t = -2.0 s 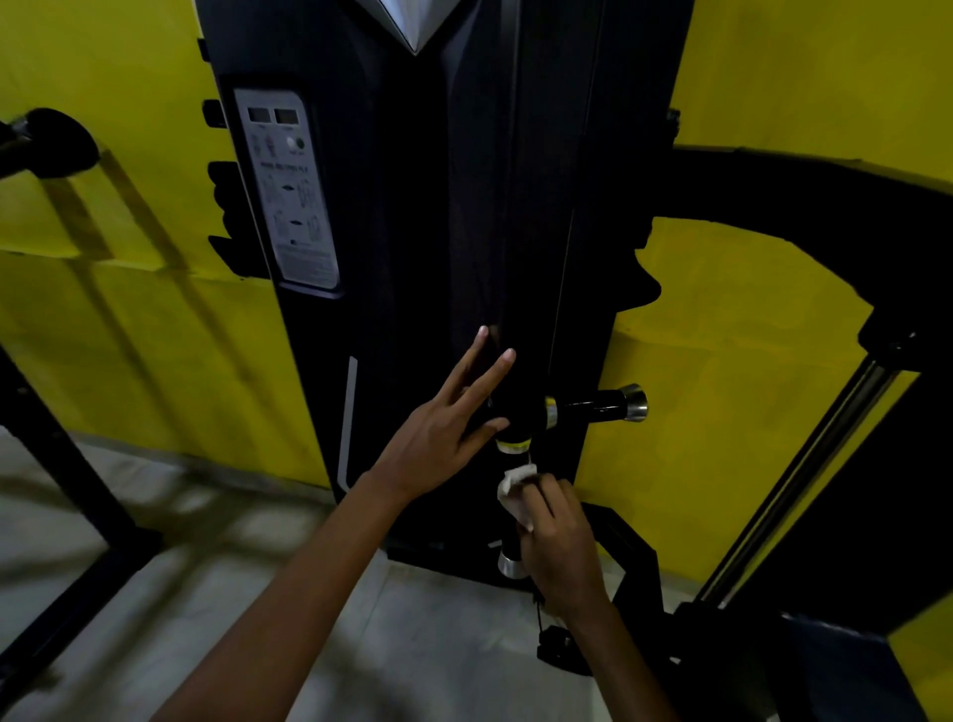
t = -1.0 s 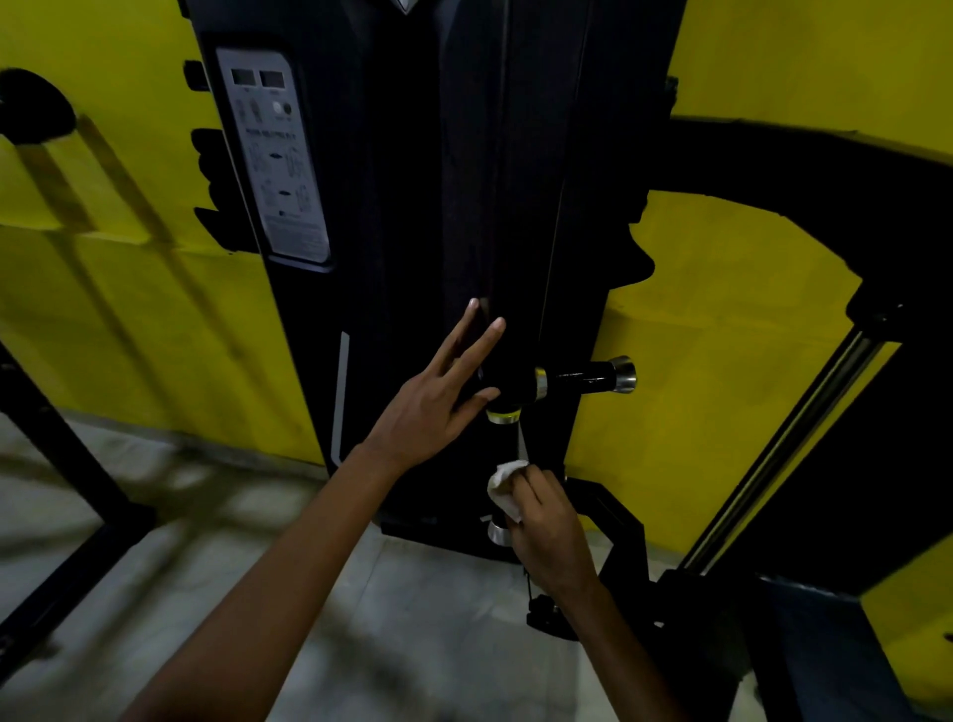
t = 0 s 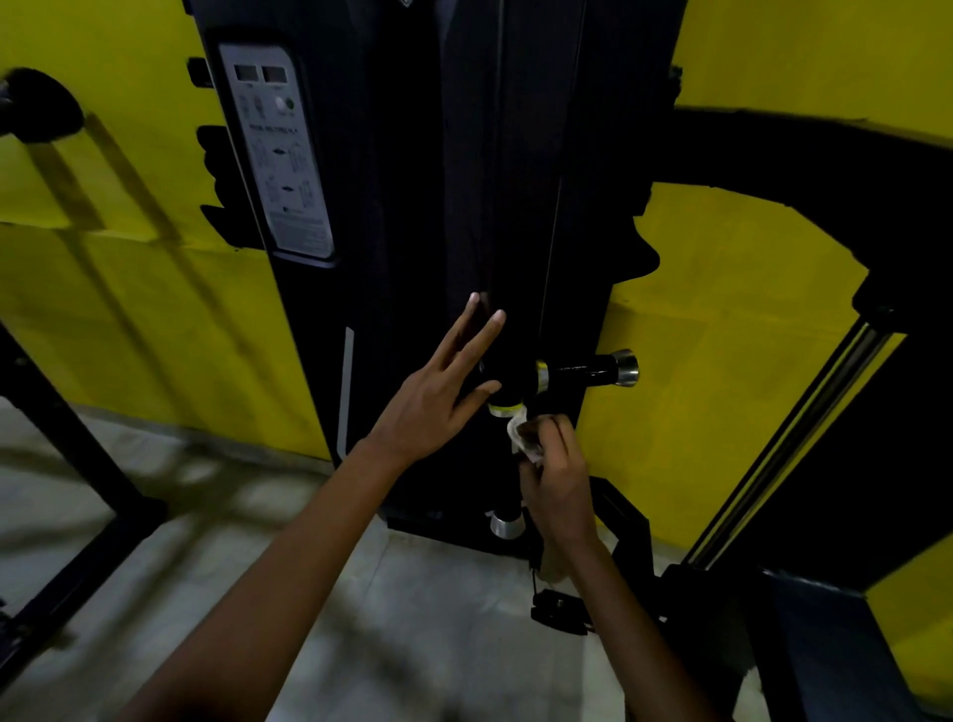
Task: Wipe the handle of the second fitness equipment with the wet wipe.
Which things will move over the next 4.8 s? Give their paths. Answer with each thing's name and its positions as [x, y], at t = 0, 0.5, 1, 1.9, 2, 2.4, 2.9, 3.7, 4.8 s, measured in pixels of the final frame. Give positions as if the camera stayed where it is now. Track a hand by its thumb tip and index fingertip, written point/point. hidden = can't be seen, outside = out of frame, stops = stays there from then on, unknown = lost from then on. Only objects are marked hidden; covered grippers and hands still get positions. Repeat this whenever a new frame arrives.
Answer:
white wet wipe: [523, 435] [529, 437] [531, 435] [533, 487] [534, 485] [532, 505] [525, 430] [499, 437] [490, 473]
right hand: [529, 448]/[528, 428] [530, 454]/[530, 418] [536, 456]/[534, 423] [535, 499]/[528, 473] [535, 495]/[530, 471] [530, 502]/[523, 489] [529, 440]/[528, 414] [508, 473]/[495, 455] [513, 490]/[496, 457]

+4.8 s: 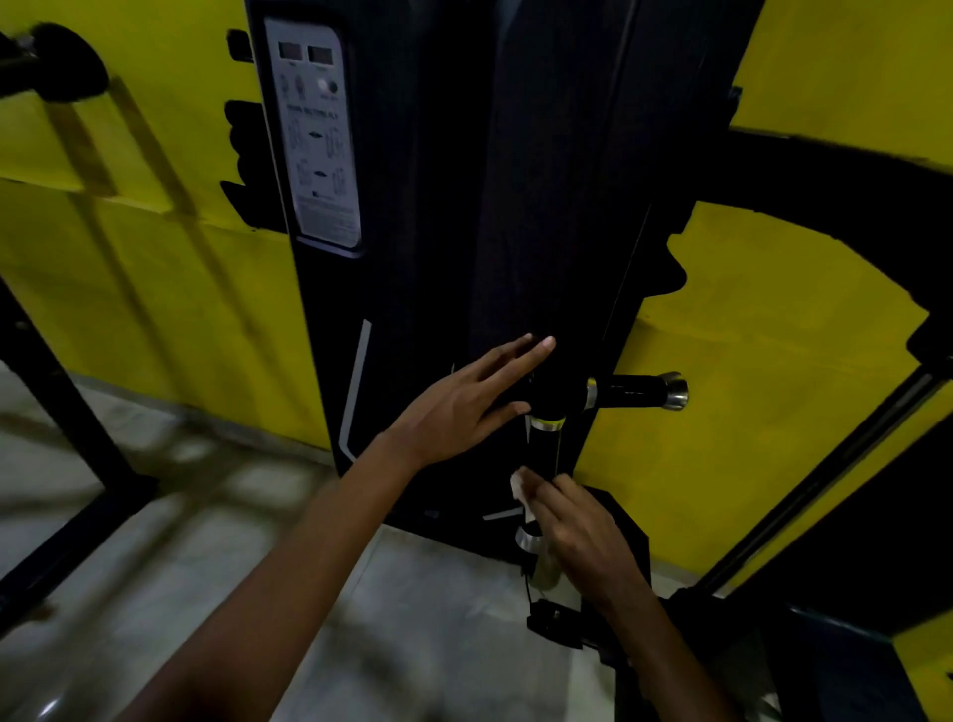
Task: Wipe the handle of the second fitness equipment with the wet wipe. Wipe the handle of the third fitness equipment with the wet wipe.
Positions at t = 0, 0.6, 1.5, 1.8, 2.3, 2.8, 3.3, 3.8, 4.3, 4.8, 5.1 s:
white wet wipe: [521, 487] [516, 517] [211, 383] outside hidden outside outside outside outside outside outside
left hand: [528, 404]/[544, 332] [526, 406]/[541, 336] outside outside unknown
right hand: [544, 507]/[527, 471] [526, 543]/[521, 522] [229, 377]/[226, 380] outside unknown

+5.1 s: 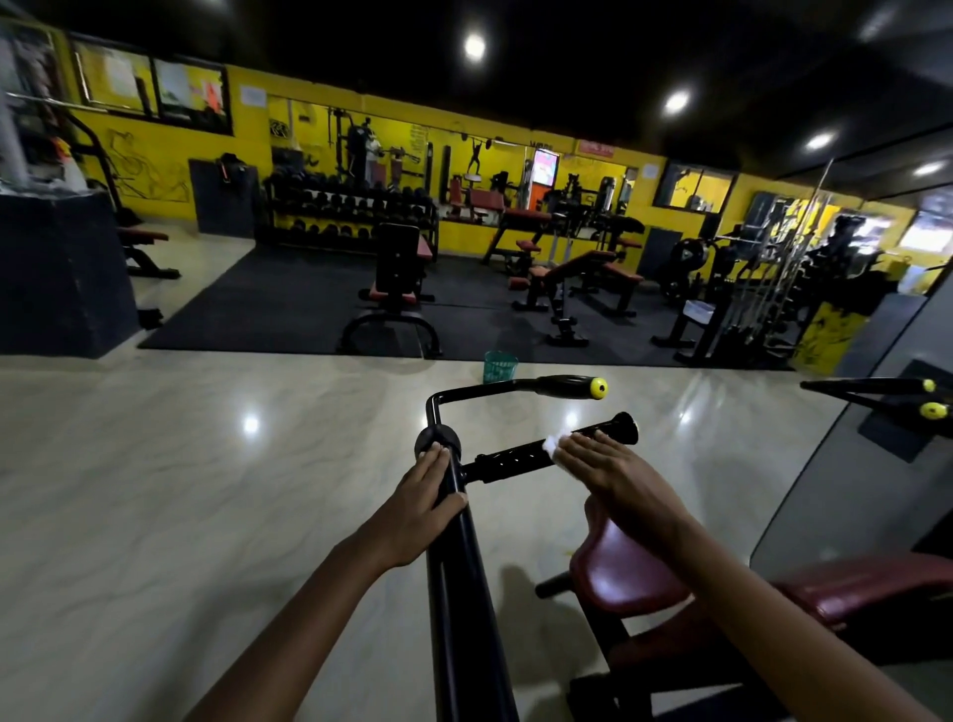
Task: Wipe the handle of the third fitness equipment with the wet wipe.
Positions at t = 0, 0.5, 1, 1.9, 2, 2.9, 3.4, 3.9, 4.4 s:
white wet wipe: [552, 445] [598, 430] [528, 437] [500, 450] [497, 451] [557, 434] [520, 445] [486, 455] [528, 463]
right hand: [585, 473]/[556, 446] [627, 472]/[599, 434] [552, 477]/[526, 441] [519, 449]/[499, 446] [522, 450]/[492, 446] [582, 431]/[563, 430] [606, 426]/[591, 426] [508, 462]/[488, 453] [541, 490]/[524, 473]

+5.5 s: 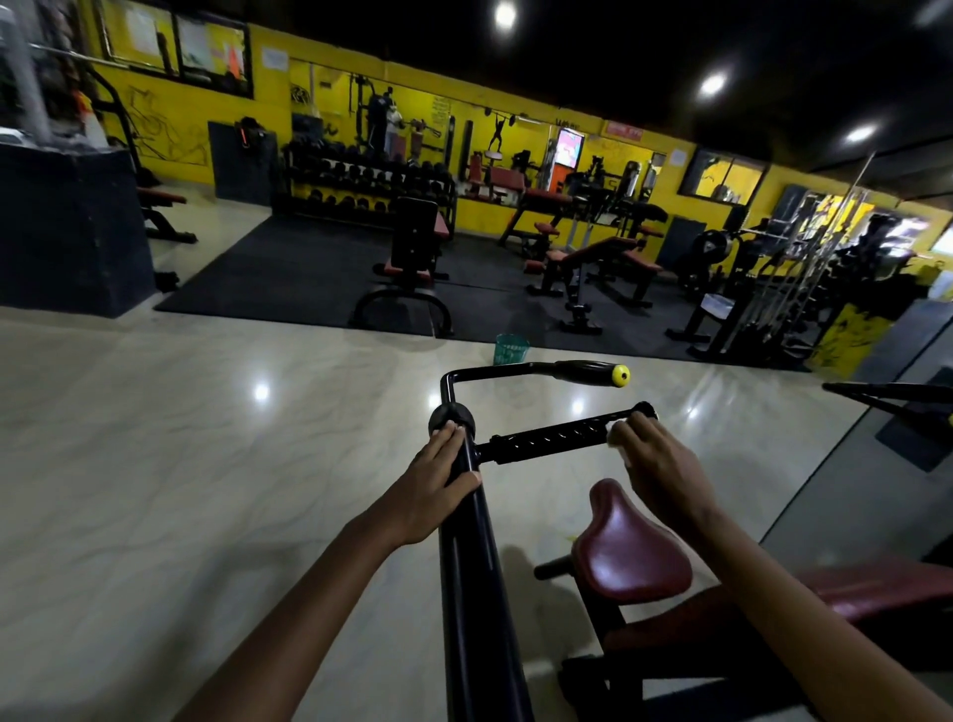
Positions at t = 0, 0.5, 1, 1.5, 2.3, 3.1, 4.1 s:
white wet wipe: [614, 432] [567, 446] [518, 418] [556, 361] [564, 365] [596, 372] [567, 358]
left hand: [476, 469]/[463, 422] [478, 470]/[464, 422] [476, 455]/[463, 408] [470, 432]/[459, 386] stops
right hand: [629, 468]/[612, 446] [586, 478]/[568, 458] [535, 432]/[521, 427] [556, 364]/[569, 366] [564, 371]/[561, 373] [613, 362]/[592, 366] [584, 353]/[568, 358]

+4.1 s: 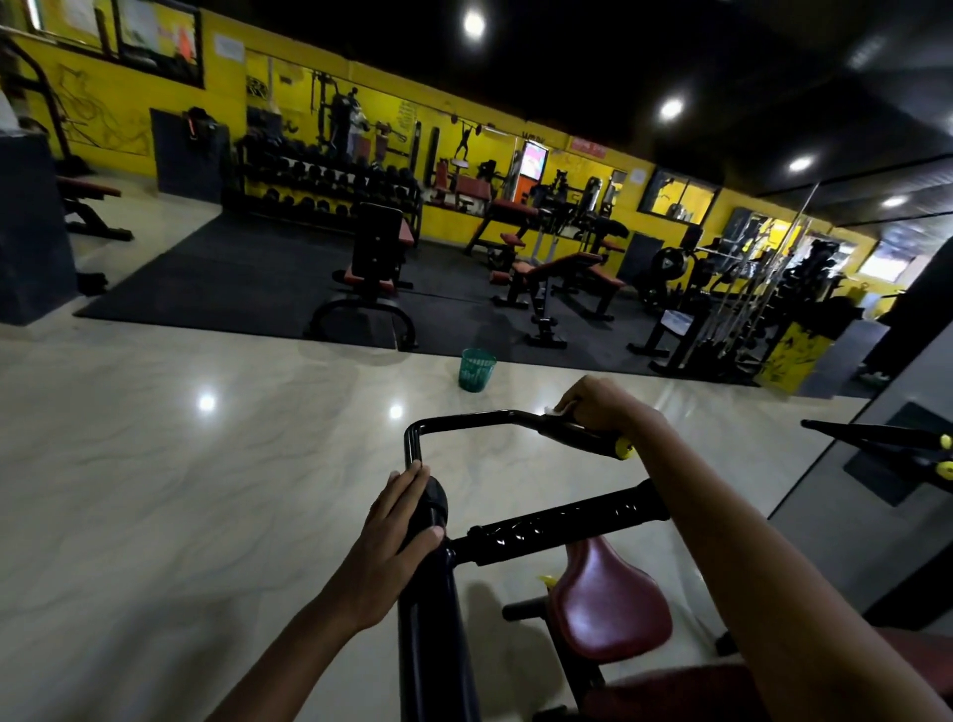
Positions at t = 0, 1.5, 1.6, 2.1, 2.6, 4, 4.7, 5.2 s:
white wet wipe: [557, 412] [641, 441] [650, 443] [561, 413] [539, 424] [561, 442] [482, 411] [400, 346]
left hand: [442, 528]/[431, 464] [445, 530]/[433, 467] [443, 531]/[433, 468] [443, 530]/[434, 467] [445, 529]/[434, 467] [443, 527]/[432, 464] [391, 459]/[388, 422] [313, 354]/[319, 330]
right hand: [577, 409]/[557, 411] [639, 435]/[625, 434] [639, 438]/[628, 436] [567, 409]/[555, 410] [557, 443]/[558, 451] [577, 452]/[584, 469] [499, 410]/[478, 401] [418, 349]/[406, 340]

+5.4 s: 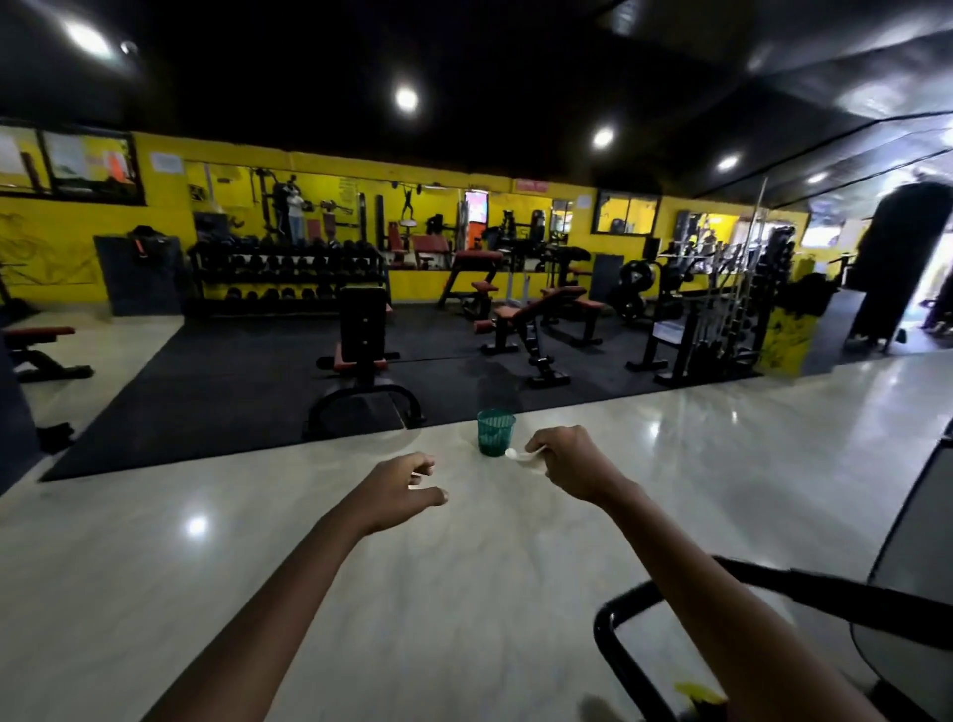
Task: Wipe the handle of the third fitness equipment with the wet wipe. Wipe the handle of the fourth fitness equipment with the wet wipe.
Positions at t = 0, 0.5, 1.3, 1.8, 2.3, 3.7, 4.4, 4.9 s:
white wet wipe: [524, 456] [535, 372] [660, 344] [808, 364] [929, 394] outside outside outside
left hand: [447, 495]/[437, 459] [483, 375]/[481, 358] [615, 344]/[626, 335] [748, 357]/[765, 356] [874, 381]/[905, 381] outside outside outside
right hand: [550, 458]/[529, 451] [555, 371]/[541, 368] [677, 343]/[672, 342] [807, 364]/[812, 366] [931, 397]/[939, 393] outside outside outside

